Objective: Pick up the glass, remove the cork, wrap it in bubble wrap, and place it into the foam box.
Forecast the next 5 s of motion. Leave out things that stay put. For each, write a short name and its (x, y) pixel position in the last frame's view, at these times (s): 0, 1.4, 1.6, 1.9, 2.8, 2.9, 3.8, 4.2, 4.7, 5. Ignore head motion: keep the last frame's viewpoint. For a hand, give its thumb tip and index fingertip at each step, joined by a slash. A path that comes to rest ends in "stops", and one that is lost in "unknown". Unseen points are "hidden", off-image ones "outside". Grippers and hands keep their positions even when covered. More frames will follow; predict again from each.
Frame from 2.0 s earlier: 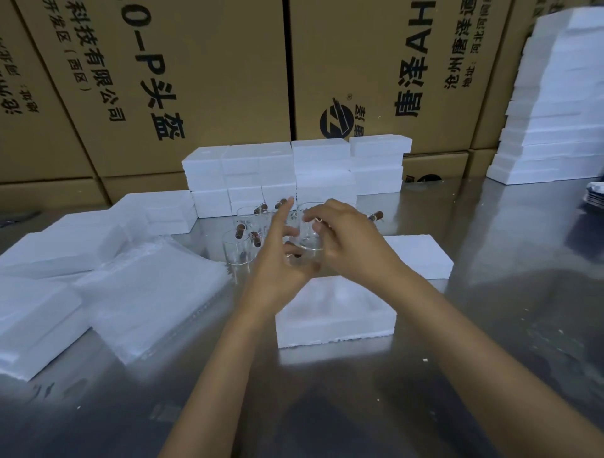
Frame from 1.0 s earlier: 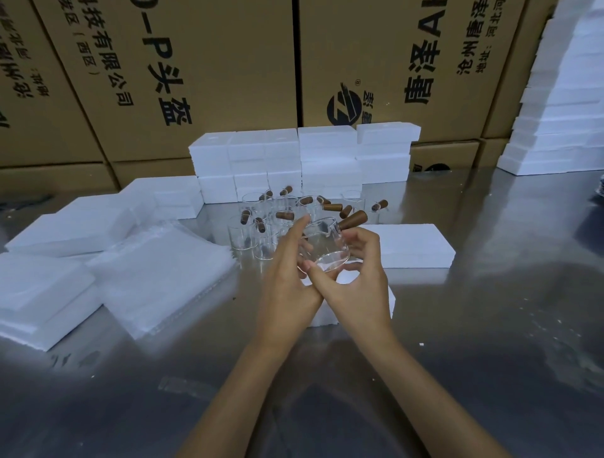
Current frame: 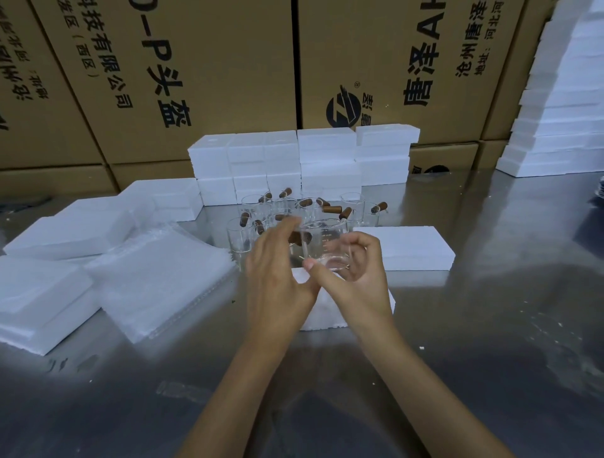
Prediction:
clear glass cup with wooden handle: (325, 245) (321, 242) (321, 245) (325, 242) (310, 237) (310, 241) (344, 225) (341, 225) (299, 248) (301, 249)
bubble wrap bag: (160, 279) (160, 279) (160, 279) (160, 279) (160, 279) (160, 279) (161, 276) (184, 275) (249, 271) (254, 264)
left hand: (319, 265)/(297, 218) (323, 263)/(302, 218) (316, 272)/(302, 225) (339, 276)/(308, 223) (317, 250)/(292, 229) (320, 248)/(295, 227) (189, 275)/(183, 268) (204, 243)/(212, 245) (257, 242)/(265, 246) (256, 232)/(268, 231)
right hand: (306, 264)/(339, 237) (348, 238)/(333, 236) (361, 226)/(357, 232) (364, 236)/(357, 239) (335, 250)/(322, 260) (327, 253)/(315, 268) (360, 243)/(353, 251) (356, 243)/(349, 252) (313, 271)/(315, 276) (319, 271)/(324, 270)

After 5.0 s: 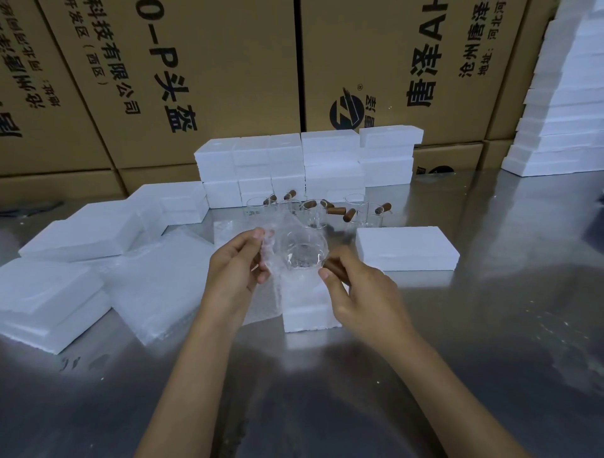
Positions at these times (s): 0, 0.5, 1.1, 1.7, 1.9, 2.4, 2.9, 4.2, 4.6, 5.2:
clear glass cup with wooden handle: (305, 249) (326, 228) (336, 228) (327, 244) (327, 246) (324, 248) (329, 266) (347, 321) (347, 329) (349, 334)
bubble wrap bag: (260, 264) (308, 230) (330, 233) (331, 261) (332, 266) (328, 264) (334, 269) (350, 299) (353, 304) (353, 327)
left hand: (261, 233)/(272, 232) (328, 255)/(338, 259) (281, 229)/(271, 221) (319, 242)/(302, 222) (303, 228)/(304, 226) (306, 224)/(294, 219) (328, 240)/(300, 230) (348, 333)/(354, 279) (340, 309)/(344, 275) (349, 318)/(340, 306)
right hand: (323, 271)/(328, 270) (340, 256)/(335, 262) (349, 254)/(336, 243) (330, 265)/(315, 254) (324, 288)/(315, 268) (320, 285)/(318, 275) (320, 286)/(327, 308) (354, 288)/(347, 283) (359, 302)/(356, 294) (353, 314)/(351, 313)

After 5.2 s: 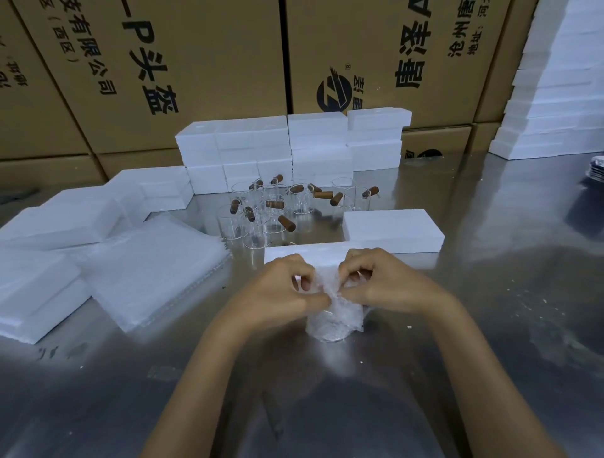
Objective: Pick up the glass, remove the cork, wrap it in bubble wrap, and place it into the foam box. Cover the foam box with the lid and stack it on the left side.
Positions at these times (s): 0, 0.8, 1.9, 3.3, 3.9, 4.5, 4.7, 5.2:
clear glass cup with wooden handle: (332, 315) (332, 316) (334, 307) (293, 267) hidden hidden hidden hidden
bubble wrap bag: (334, 308) (339, 314) (341, 305) (297, 265) hidden hidden hidden hidden
white foam box base: (319, 264) (319, 264) (322, 265) (314, 297) stops
white foam box lid: (393, 230) (393, 230) (393, 230) (389, 230) (302, 236) (302, 254) (307, 260) (309, 262)
left hand: (332, 300)/(324, 289) (331, 296)/(341, 306) (353, 328)/(343, 286) (297, 279)/(294, 240) (304, 299)/(293, 250) (302, 302)/(279, 241) (302, 302)/(270, 238) (303, 300)/(282, 244)
right hand: (337, 296)/(334, 295) (345, 263)/(337, 301) (370, 242)/(360, 249) (383, 254)/(392, 193) (312, 259)/(299, 203) (311, 277)/(301, 223) (316, 282)/(304, 228) (314, 285)/(305, 231)

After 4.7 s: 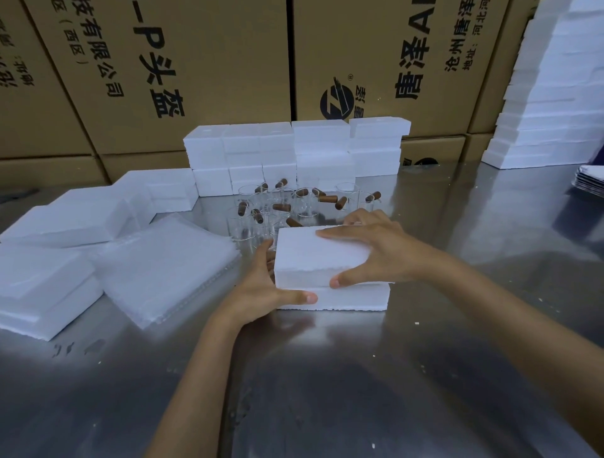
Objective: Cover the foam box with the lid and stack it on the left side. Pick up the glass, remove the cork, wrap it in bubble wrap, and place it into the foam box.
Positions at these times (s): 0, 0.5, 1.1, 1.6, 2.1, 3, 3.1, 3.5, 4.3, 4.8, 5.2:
white foam box base: (332, 296) (332, 296) (332, 296) (332, 296) (334, 299) (337, 312) (337, 315) (322, 330) (218, 360) (122, 386) (49, 397)
white foam box lid: (330, 256) (330, 259) (330, 260) (331, 260) (332, 265) (334, 271) (334, 274) (318, 285) (216, 315) (119, 338) (44, 350)
stacked pair of white foam blocks: (43, 288) (43, 288) (43, 288) (43, 288) (43, 288) (43, 288) (43, 288) (43, 288) (43, 288) (43, 288) (14, 279)
left hand: (315, 299)/(281, 238) (316, 298)/(293, 244) (295, 248)/(283, 226) (297, 248)/(288, 229) (296, 255)/(284, 237) (292, 252)/(289, 233) (289, 254)/(287, 236) (279, 267)/(272, 251) (300, 304)/(257, 260) (217, 306)/(173, 270) (167, 319)/(115, 282)
right hand: (331, 280)/(317, 229) (328, 283)/(318, 232) (328, 288)/(318, 234) (325, 285)/(320, 233) (337, 247)/(325, 230) (362, 257)/(368, 248) (366, 259)/(368, 250) (360, 266)/(352, 261) (348, 271)/(333, 276) (354, 275)/(336, 278) (353, 275)/(336, 279)

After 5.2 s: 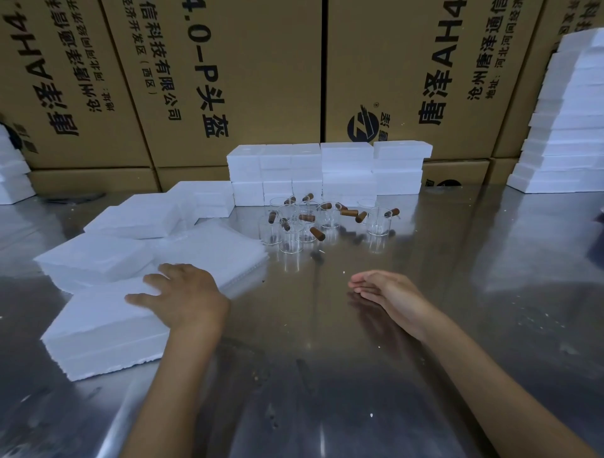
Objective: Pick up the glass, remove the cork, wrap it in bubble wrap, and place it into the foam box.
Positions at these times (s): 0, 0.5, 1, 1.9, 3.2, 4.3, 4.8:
white foam box base: (118, 349) (88, 322) (109, 318) stops
white foam box lid: (115, 315) (90, 291) (106, 289) stops
clear glass cup with wooden handle: (290, 239) (290, 239) (290, 239) (294, 239) (335, 244) (348, 236) (359, 238)
stacked pair of white foam blocks: (94, 261) (86, 249) (100, 245) stops
left hand: (208, 300)/(171, 266) (172, 295)/(146, 261) (218, 276)/(204, 238) (303, 242)/(287, 235) (331, 245)/(335, 244) (350, 255)/(340, 221) (359, 250)/(327, 212)
right hand: (366, 279)/(351, 281) (366, 281)/(349, 282) (363, 279)/(348, 281) (355, 262)/(348, 270) (335, 248)/(340, 245) (353, 235)/(342, 241) (349, 241)/(364, 234)

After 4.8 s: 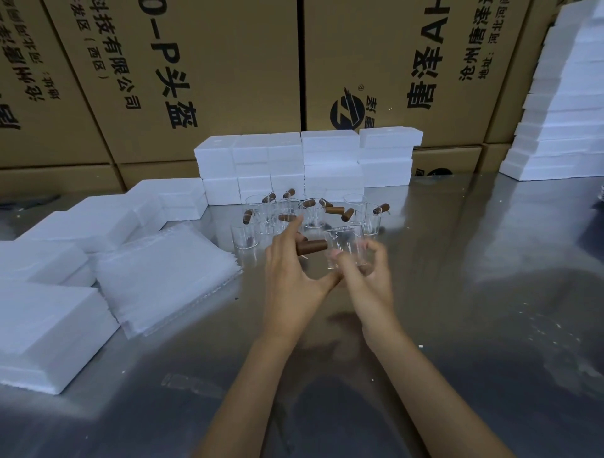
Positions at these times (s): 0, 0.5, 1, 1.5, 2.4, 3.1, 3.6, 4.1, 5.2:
clear glass cup with wooden handle: (345, 247) (335, 251) (329, 255) (328, 252) (344, 245) (326, 255) (320, 248) (314, 242) (325, 246)
left hand: (345, 262)/(306, 217) (339, 272)/(326, 232) (340, 273)/(321, 227) (337, 272)/(315, 237) (346, 273)/(326, 238) (322, 278)/(330, 237) (328, 270)/(310, 229) (324, 253)/(305, 231) (299, 243)/(294, 224)
right hand: (333, 251)/(351, 241) (350, 245)/(320, 251) (329, 255)/(336, 255) (342, 242)/(331, 246) (359, 243)/(327, 247) (354, 240)/(352, 246) (348, 251)/(344, 246) (335, 256)/(326, 259) (335, 267)/(326, 274)

